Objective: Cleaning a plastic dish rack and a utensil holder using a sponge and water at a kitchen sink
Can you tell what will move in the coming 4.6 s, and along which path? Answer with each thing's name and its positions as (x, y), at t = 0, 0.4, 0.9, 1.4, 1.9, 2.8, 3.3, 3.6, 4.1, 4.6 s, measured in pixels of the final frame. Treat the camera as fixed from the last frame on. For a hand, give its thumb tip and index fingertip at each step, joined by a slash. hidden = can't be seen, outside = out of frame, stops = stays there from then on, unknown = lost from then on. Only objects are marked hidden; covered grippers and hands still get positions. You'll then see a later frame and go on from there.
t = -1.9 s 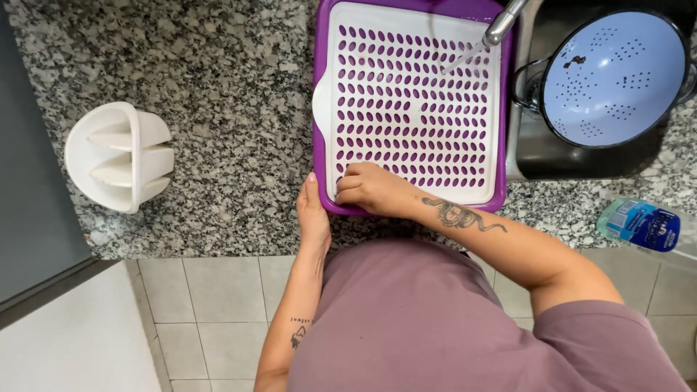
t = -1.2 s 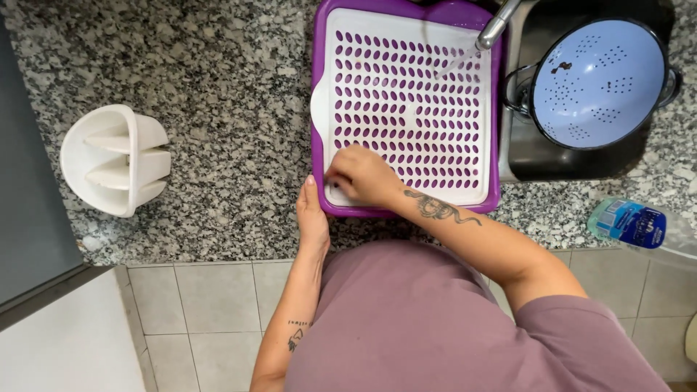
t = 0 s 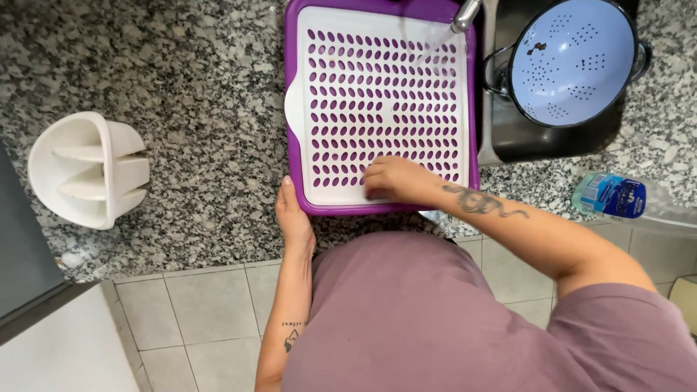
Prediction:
purple and white dish rack: (383, 109) (384, 108) (392, 114) (382, 148) (387, 136) (390, 116) (367, 123) (382, 134) (442, 149) (503, 133)
left hand: (288, 175)/(304, 173) (288, 177)/(304, 175) (312, 178)/(313, 181) (320, 234)/(302, 238) (353, 231)/(335, 245) (344, 208)/(334, 211) (316, 242)/(303, 246) (280, 214)/(274, 214) (315, 136)/(315, 137) (380, 63)/(381, 58)
right hand: (364, 194)/(372, 194) (325, 196)/(335, 197) (496, 135)/(495, 135) (459, 142)/(463, 134) (389, 128)/(390, 94) (424, 2)/(421, 37) (429, 71)/(429, 72) (460, 92)/(458, 85) (547, 168)/(548, 144) (578, 202)/(593, 176)

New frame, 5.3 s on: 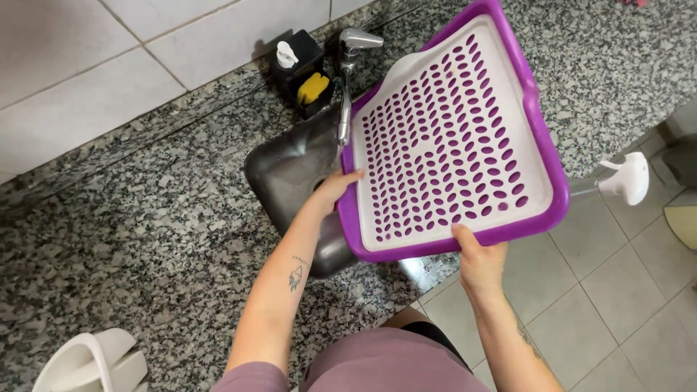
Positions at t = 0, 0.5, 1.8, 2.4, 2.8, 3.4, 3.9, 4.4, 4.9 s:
purple and white dish rack: (438, 145) (411, 179) (519, 108) (439, 222) (386, 103) (241, 60) (334, 93) (344, 127) (327, 182)
left hand: (369, 170)/(362, 169) (342, 150)/(339, 135) (387, 175)/(379, 138) (268, 215)/(272, 191) (189, 234)/(188, 169) (103, 226)/(110, 181) (220, 265)/(214, 204) (278, 260)/(269, 278) (235, 347)/(202, 319)
right hand: (446, 224)/(471, 211) (479, 209)/(466, 204) (607, 254)/(645, 203) (696, 272)/(693, 233) (649, 59)/(616, 53) (351, 97)/(350, 58) (502, 93)/(447, 63) (498, 118)/(465, 101) (461, 111)/(420, 110)

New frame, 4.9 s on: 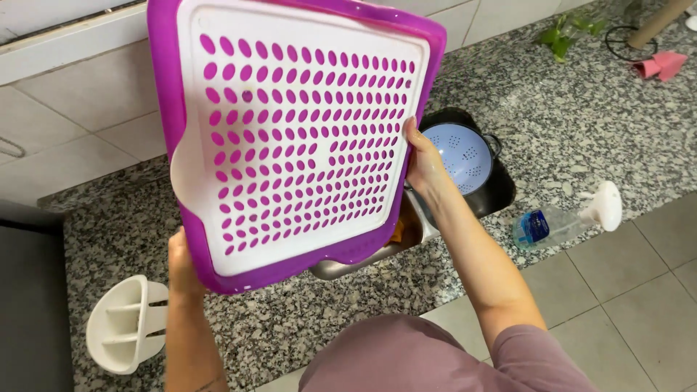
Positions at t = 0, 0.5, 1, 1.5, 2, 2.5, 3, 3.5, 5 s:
purple and white dish rack: (305, 147) (230, 201) (199, 208) (197, 235) (187, 234) (174, 241) (173, 238) (187, 238) (242, 295)
orange cleaning cloth: (397, 233) (397, 233) (374, 217) (374, 253) (375, 255) (374, 251) (369, 250) (381, 223) (351, 228)
left hand: (219, 231)/(208, 222) (121, 242)/(86, 240) (125, 276)/(82, 264) (131, 289)/(107, 303) (123, 291)/(103, 298) (117, 300)/(94, 307) (117, 299)/(93, 309) (130, 307)/(106, 303) outside/(89, 291)
right hand: (411, 116)/(391, 121) (324, 148)/(320, 146) (390, 251)/(368, 220) (375, 265)/(370, 250) (358, 250)/(373, 257) (358, 252)/(357, 246) (363, 277)/(366, 263) (365, 220)/(377, 237) (322, 226)/(322, 219)

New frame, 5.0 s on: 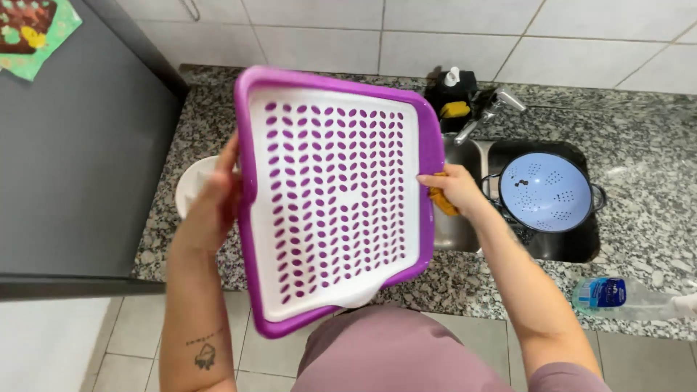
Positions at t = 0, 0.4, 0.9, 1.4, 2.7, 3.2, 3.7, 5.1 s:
purple and white dish rack: (340, 196) (391, 188) (457, 195) (460, 182) (445, 193) (454, 193) (452, 196) (445, 189)
orange cleaning cloth: (441, 195) (493, 137) (401, 135) (397, 150) (455, 163) (472, 166) (453, 169) (501, 184)
left hand: (211, 176)/(245, 128) (334, 205)/(298, 147) (391, 211)/(364, 150) (390, 202)/(371, 144) (378, 201)/(364, 148) (387, 201)/(377, 145) (377, 202)/(367, 150) (380, 203)/(370, 147)
right hand: (417, 180)/(420, 175) (485, 155)/(513, 131) (394, 150)/(395, 134) (387, 149)/(390, 140) (382, 144)/(376, 139) (397, 150)/(393, 134) (389, 148)/(381, 133) (459, 135)/(449, 129)

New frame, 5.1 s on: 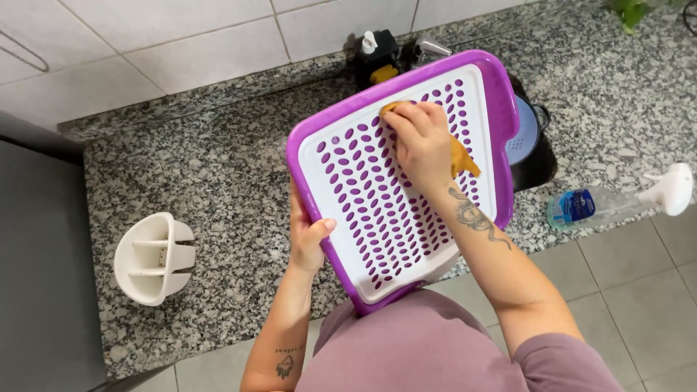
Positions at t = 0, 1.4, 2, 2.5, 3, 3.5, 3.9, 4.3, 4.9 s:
purple and white dish rack: (403, 181) (389, 174) (386, 177) (387, 175) (387, 183) (390, 177) (379, 182) (355, 180) (392, 191)
orange cleaning cloth: (457, 156) (449, 159) (440, 161) (458, 134) (441, 170) (475, 152) (436, 178) (427, 203) (352, 237)
left hand: (341, 221)/(308, 163) (320, 229)/(287, 175) (320, 240)/(281, 183) (325, 236)/(280, 168) (330, 233)/(285, 162) (331, 229)/(289, 160) (325, 235)/(278, 163) (305, 228)/(258, 175) (319, 235)/(284, 187)
right hand: (397, 118)/(385, 114) (446, 69)/(440, 63) (439, 68)/(435, 57) (391, 96)/(384, 88) (436, 93)/(434, 79) (436, 87)/(434, 75) (426, 112)/(429, 94) (413, 211)/(418, 195) (337, 258)/(314, 240)

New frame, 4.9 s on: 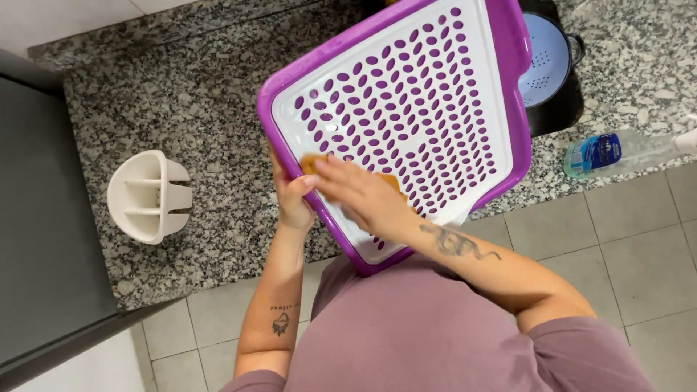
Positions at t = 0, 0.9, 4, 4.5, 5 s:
purple and white dish rack: (401, 125) (371, 128) (423, 163) (334, 157) (378, 159)
orange cleaning cloth: (354, 176) (437, 193) hidden hidden (502, 226)
left hand: (318, 173)/(279, 118) (303, 177)/(256, 125) (304, 176)/(273, 141) (233, 188)/(194, 173) (262, 198)/(260, 187)
right hand: (338, 199)/(313, 179) (441, 199)/(429, 199) unknown

